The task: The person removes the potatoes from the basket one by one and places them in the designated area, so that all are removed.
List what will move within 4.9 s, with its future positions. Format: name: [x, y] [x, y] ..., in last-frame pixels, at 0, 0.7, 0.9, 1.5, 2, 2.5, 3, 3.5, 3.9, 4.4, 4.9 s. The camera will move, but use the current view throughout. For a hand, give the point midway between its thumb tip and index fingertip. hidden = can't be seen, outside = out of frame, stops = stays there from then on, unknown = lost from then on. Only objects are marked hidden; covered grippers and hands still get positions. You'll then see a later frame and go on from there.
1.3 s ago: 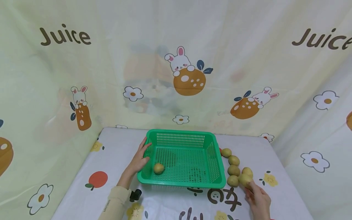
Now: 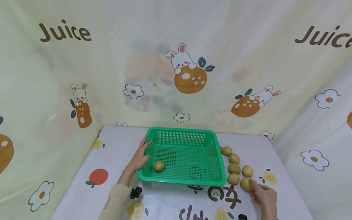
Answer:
right hand: [255, 181] [254, 169] [248, 162] [230, 150] [209, 144] [191, 143] [176, 146] [167, 147] [165, 148] [164, 153] [164, 159]

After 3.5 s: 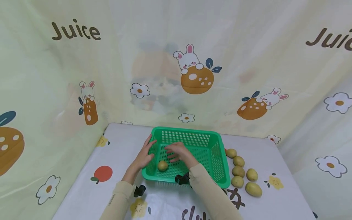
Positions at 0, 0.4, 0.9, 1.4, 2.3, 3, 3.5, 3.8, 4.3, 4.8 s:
small round potato: [163, 166] [163, 166] [163, 166] [163, 166] [167, 159] [170, 154] [182, 147] [195, 145] [221, 148] [235, 155]
right hand: [171, 147] [170, 148] [168, 153] [168, 159] [173, 153] [176, 147] [188, 140] [202, 138] [228, 141] [242, 150]

